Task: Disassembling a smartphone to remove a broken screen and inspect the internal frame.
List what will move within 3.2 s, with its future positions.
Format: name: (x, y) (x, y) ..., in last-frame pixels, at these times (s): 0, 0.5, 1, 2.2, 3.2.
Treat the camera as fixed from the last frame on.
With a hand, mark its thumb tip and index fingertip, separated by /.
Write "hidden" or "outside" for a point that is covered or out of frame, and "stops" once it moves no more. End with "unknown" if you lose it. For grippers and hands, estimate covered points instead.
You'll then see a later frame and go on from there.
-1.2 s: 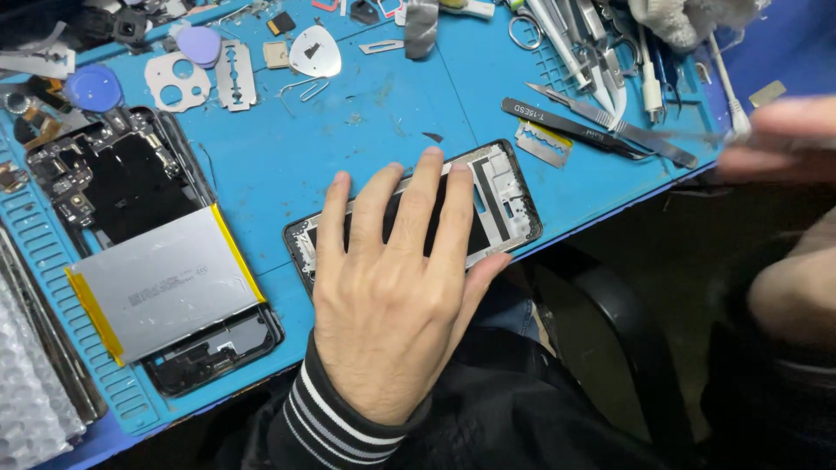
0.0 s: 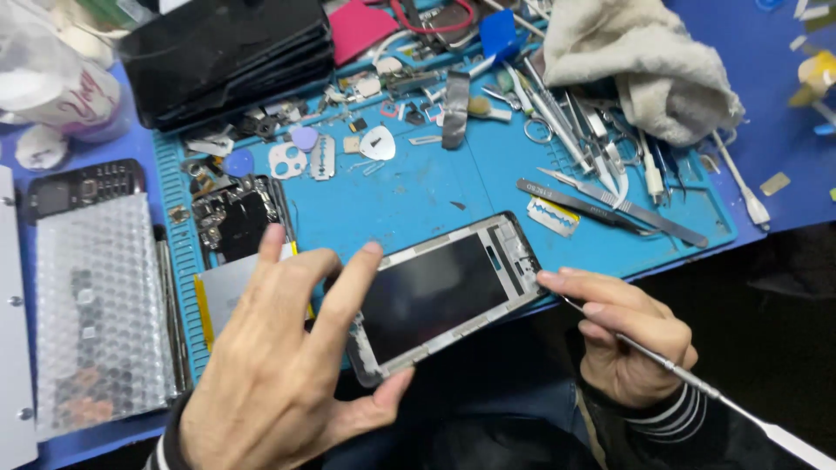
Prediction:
smartphone mid-frame with black and silver interior: (441, 295) (479, 337) (474, 372) (471, 390) (456, 387)
long metal spudger: (686, 376) (659, 306) (612, 307) (539, 329) (513, 341)
left hand: (406, 374)/(370, 251) (502, 448)/(533, 433) (518, 452)/(561, 441) (487, 412)/(521, 420) (480, 438)/(499, 443)
right hand: (579, 311)/(595, 313) (575, 303)/(571, 290) (546, 304)/(545, 302) (550, 329)/(509, 317) (522, 345)/(485, 322)

